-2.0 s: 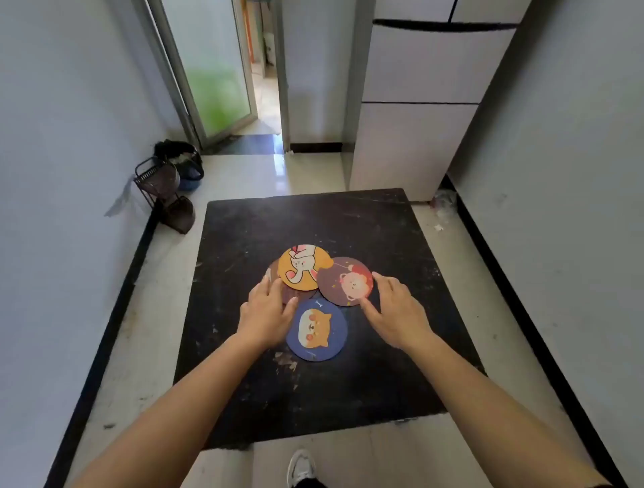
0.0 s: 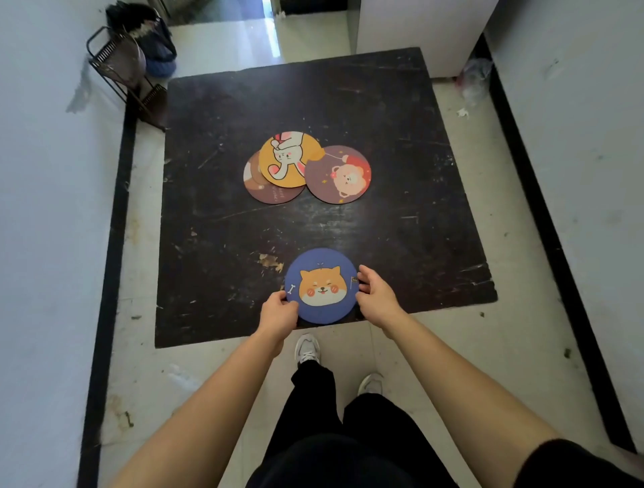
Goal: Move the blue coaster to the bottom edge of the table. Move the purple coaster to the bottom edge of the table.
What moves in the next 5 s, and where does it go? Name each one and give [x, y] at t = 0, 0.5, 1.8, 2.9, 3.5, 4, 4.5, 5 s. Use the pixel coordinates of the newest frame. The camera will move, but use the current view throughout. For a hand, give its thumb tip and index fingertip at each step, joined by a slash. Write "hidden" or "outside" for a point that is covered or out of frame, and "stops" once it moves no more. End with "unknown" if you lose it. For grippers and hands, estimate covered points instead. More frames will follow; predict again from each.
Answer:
purple coaster with bear and balloon: [338, 175] [338, 175] [338, 175] [338, 175] [339, 171] [379, 155] [417, 160] [420, 159]
left hand: [293, 305]/[287, 294] [285, 198]/[261, 171] outside [362, 122]/[324, 141] [360, 178]/[344, 200] [389, 177]/[384, 185] [426, 185]/[423, 192] [426, 187]/[423, 197]
right hand: [358, 294]/[363, 268] [380, 185]/[399, 158] outside [370, 45]/[346, 17] [345, 143]/[320, 137] [376, 129]/[375, 134] [411, 134]/[405, 134] [412, 132]/[401, 132]

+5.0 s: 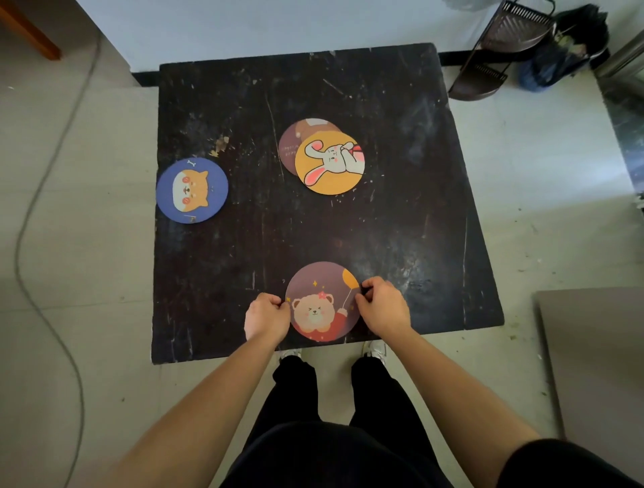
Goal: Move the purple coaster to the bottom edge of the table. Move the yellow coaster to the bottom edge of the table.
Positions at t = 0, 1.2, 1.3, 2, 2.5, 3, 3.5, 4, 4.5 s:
yellow rabbit coaster: [330, 162] [330, 162] [330, 162] [330, 162] [330, 162] [330, 162] [330, 162] [332, 158] [375, 163]
left hand: [285, 301]/[279, 301] outside outside outside outside [454, 8]/[406, 13] [405, 114]/[377, 146] [351, 173]/[335, 188] [384, 189]/[378, 197]
right hand: [358, 293]/[364, 284] outside outside outside outside outside [383, 38]/[348, 19] [342, 129]/[325, 132] [374, 131]/[370, 137]

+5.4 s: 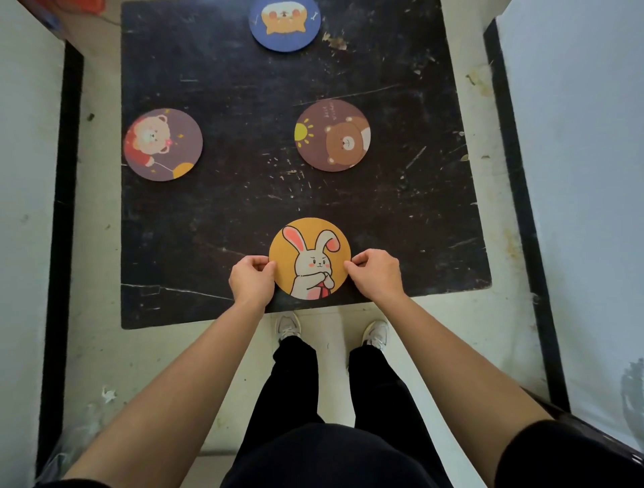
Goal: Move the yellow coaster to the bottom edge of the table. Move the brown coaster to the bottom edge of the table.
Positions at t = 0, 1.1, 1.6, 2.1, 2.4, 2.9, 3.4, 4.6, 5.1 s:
brown coaster with bear and sun: [332, 135] [332, 135] [332, 135] [332, 135] [332, 135] [332, 135] [332, 135] [427, 115] [428, 116]
left hand: [271, 261]/[266, 260] [355, 32]/outside [598, 47]/outside outside outside [378, 52]/[329, 66] [340, 134]/[331, 176] [437, 141]/[432, 149] [457, 139]/[464, 129]
right hand: [346, 259]/[352, 264] [480, 81]/outside outside outside outside outside [328, 69]/[298, 57] [418, 82]/[403, 84] [438, 85]/[416, 95]

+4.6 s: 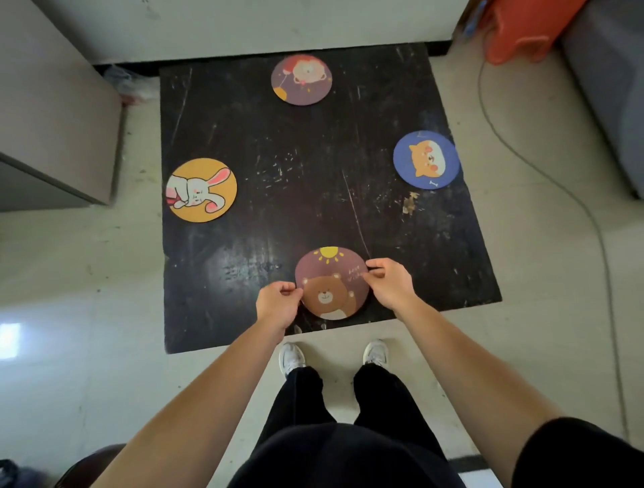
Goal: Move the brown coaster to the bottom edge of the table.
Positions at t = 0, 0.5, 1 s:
left hand: [302, 290]/[298, 289] [304, 309]/[303, 307] [305, 320]/[291, 296]
right hand: [364, 272]/[367, 263] [372, 299]/[366, 283] [372, 248]/[376, 232]

